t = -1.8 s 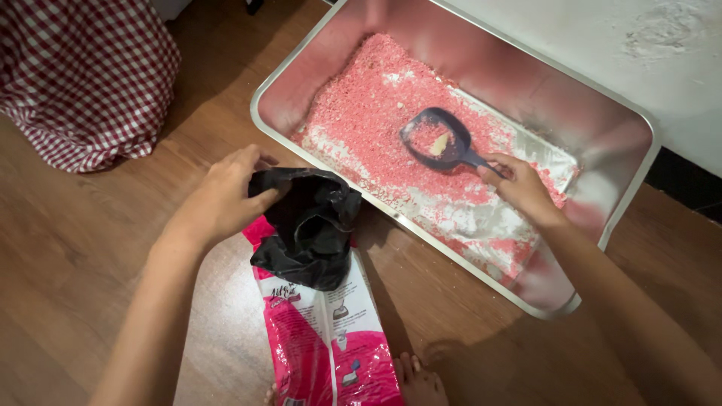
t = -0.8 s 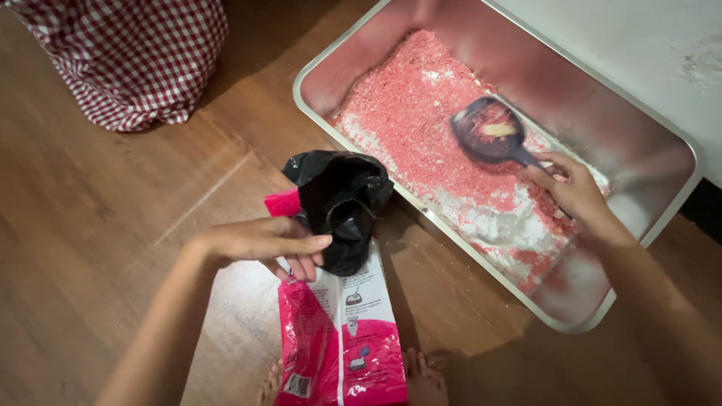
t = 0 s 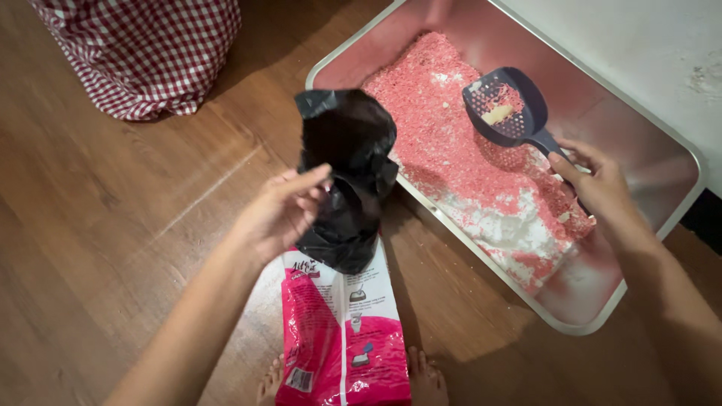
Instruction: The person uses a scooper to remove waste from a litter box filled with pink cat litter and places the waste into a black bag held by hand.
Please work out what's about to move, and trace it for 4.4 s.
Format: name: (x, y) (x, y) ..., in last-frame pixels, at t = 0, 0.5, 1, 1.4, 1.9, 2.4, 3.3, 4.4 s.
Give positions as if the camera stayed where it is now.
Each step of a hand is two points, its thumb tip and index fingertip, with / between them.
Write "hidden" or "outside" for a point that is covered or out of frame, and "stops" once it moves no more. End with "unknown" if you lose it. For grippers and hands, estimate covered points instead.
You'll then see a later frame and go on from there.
dark blue litter scoop: (512, 112) (534, 101) (555, 85) (411, 111) (305, 114) (439, 71) (487, 196) (523, 134)
black plastic bag: (346, 178) (347, 156) (349, 152) (328, 179) (316, 177) (317, 154) (335, 142) (311, 149)
left hand: (321, 170)/(319, 175) (308, 154)/(302, 160) (316, 148)/(310, 155) (312, 152)/(308, 157) (280, 134)/(281, 142) (273, 121)/(274, 131) (274, 122)/(270, 130) (253, 191)/(256, 180)
right hand: (552, 161)/(554, 142) (597, 156)/(586, 133) (670, 149)/(650, 119) (510, 150)/(495, 108) (416, 173)/(390, 146) (539, 115)/(524, 73) (529, 220)/(523, 205) (558, 146)/(552, 137)

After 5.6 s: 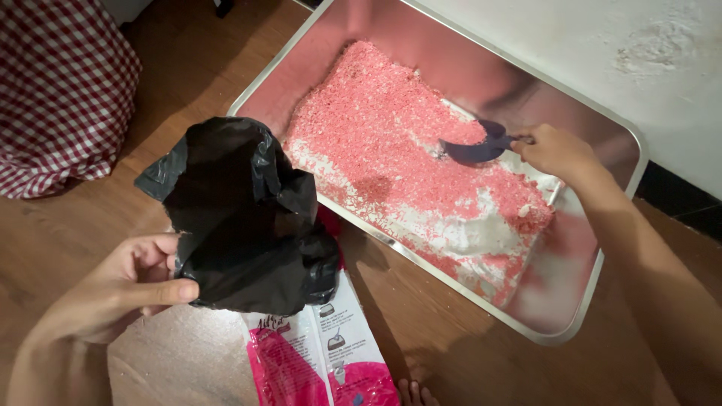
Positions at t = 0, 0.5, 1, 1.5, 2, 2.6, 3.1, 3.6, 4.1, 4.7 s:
dark blue litter scoop: (478, 145) (433, 104) (401, 90) (502, 142) (434, 139) (423, 137) (420, 165) (427, 156) (437, 147) (426, 187)
black plastic bag: (246, 217) (267, 213) (269, 209) (271, 217) (272, 213) (275, 216) (276, 224) (275, 225) (274, 221) (269, 215)
left hand: (197, 291)/(176, 279) (248, 227)/(230, 231) (264, 210)/(250, 219) (261, 207)/(255, 211) (262, 204)/(253, 210) (262, 201)/(250, 208) (263, 198)/(249, 211) (263, 204)/(256, 217) (263, 211)/(248, 212) (244, 214)/(231, 218)
right hand: (514, 148)/(514, 138) (461, 101)/(459, 93) (456, 108)/(426, 98) (541, 140)/(553, 140) (477, 146)/(471, 135) (460, 179)/(454, 163) (461, 199)/(457, 182) (465, 195)/(463, 175) (477, 191)/(473, 173) (469, 219)/(464, 199)

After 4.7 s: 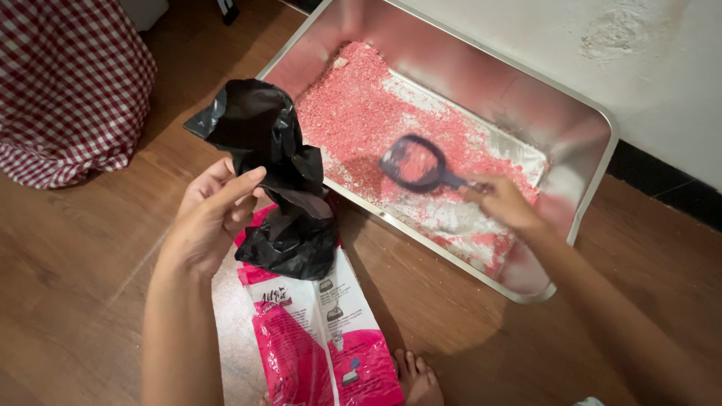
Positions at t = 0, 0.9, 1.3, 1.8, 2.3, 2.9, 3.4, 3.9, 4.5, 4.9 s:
dark blue litter scoop: (420, 166) (369, 165) (406, 141) (408, 126) (433, 127) (454, 138) (446, 153) (449, 141) (439, 134) (451, 111)
black plastic bag: (278, 175) (273, 177) (276, 178) (279, 178) (277, 177) (280, 178) (279, 177) (274, 178) (258, 181) (256, 185)
left hand: (256, 173)/(244, 177) (250, 183)/(238, 189) (252, 180)/(245, 182) (256, 178)/(248, 182) (257, 178)/(249, 183) (260, 175)/(251, 182) (255, 181)/(248, 182) (251, 203)/(252, 203) (239, 197)/(236, 201) (240, 187)/(235, 195)
right hand: (460, 192)/(455, 175) (397, 200)/(394, 185) (433, 191)/(425, 173) (444, 171)/(438, 148) (457, 179)/(452, 157) (482, 193)/(476, 171) (489, 201)/(483, 178) (488, 201)/(481, 177) (503, 184)/(490, 159) (507, 166)/(497, 141)

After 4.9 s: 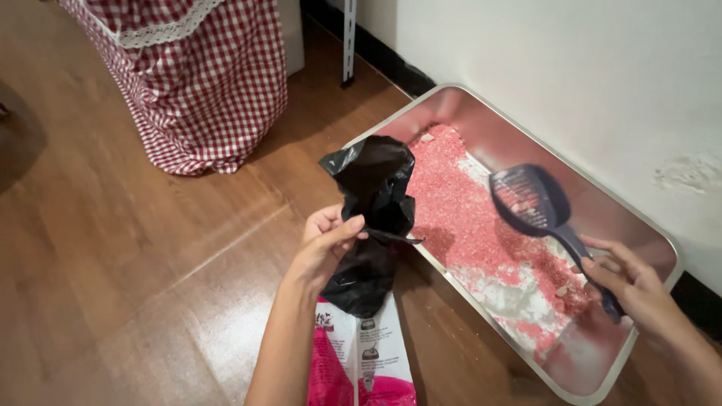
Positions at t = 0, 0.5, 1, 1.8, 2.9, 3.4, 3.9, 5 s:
dark blue litter scoop: (537, 206) (520, 227) (469, 158) (368, 192) (570, 232) (630, 250) (613, 306) (585, 318)
black plastic bag: (370, 221) (367, 220) (373, 221) (361, 228) (367, 221) (378, 223) (377, 226) (410, 214)
left hand: (358, 219)/(351, 224) (343, 202)/(343, 204) (356, 224)/(348, 229) (358, 216)/(351, 223) (328, 224)/(331, 227) (352, 234)/(353, 231) (363, 249)/(354, 245) (453, 204)/(434, 204)
right hand: (585, 269)/(576, 244) (570, 277)/(562, 255) (578, 217)/(555, 189) (426, 226)/(399, 199) (568, 325)/(565, 300) outside outside (592, 348)/(599, 346)

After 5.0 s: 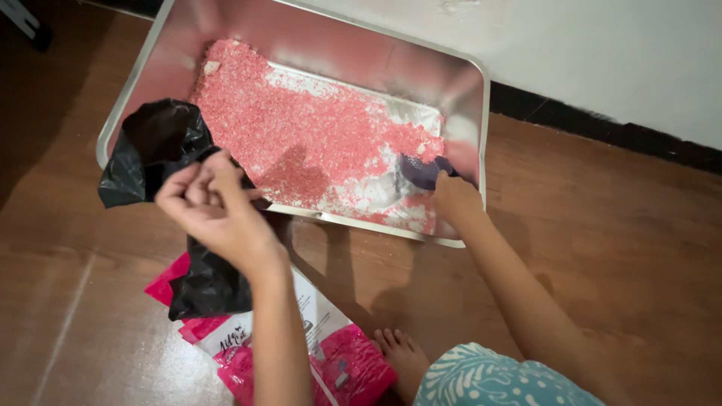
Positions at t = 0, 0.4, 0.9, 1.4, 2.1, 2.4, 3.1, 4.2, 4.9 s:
dark blue litter scoop: (425, 169) (428, 132) (429, 116) (437, 108) (436, 111) (435, 111) (420, 103) (357, 125) (343, 123)
black plastic bag: (186, 197) (215, 208) (215, 208) (215, 208) (215, 208) (215, 208) (215, 208) (215, 208) (176, 221)
left hand: (219, 160)/(201, 171) (416, 191)/(410, 191) (423, 225)/(425, 225) (430, 230)/(428, 227) (432, 235)/(434, 228) (433, 235)/(435, 227) (434, 237)/(435, 230) (238, 160)/(207, 141) (147, 206)/(75, 213)
right hand: (440, 190)/(444, 184) (437, 157)/(439, 156) (425, 148)/(435, 131) (431, 144)/(444, 125) (428, 148)/(434, 139) (422, 147)/(433, 136) (418, 151)/(421, 139) (390, 156)/(384, 144) (392, 148)/(385, 142)

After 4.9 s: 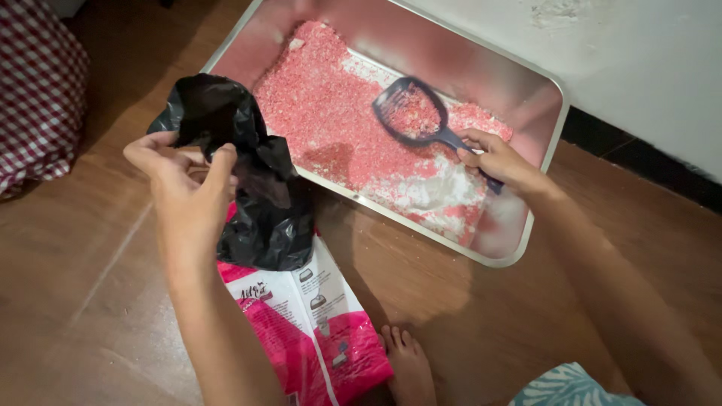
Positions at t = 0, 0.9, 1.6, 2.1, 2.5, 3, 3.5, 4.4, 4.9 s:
dark blue litter scoop: (416, 115) (408, 118) (408, 112) (420, 111) (451, 93) (453, 64) (311, 59) (255, 111) (202, 110)
black plastic bag: (246, 169) (249, 166) (250, 171) (226, 156) (243, 151) (240, 172) (252, 187) (254, 192) (254, 173)
left hand: (229, 147)/(172, 138) (202, 131)/(211, 143) (193, 138)/(200, 162) (147, 145)/(163, 158) (173, 149)/(186, 175) (151, 165)/(174, 187) (151, 170)/(172, 182) (134, 163)/(155, 168) (125, 123)/(145, 136)
right hand: (459, 150)/(453, 143) (458, 156)/(444, 142) (463, 149)/(449, 135) (476, 148)/(463, 134) (515, 137)/(496, 120) (543, 115)/(520, 92) (450, 68)/(414, 36) (363, 128)/(333, 91) (297, 119)/(263, 77)

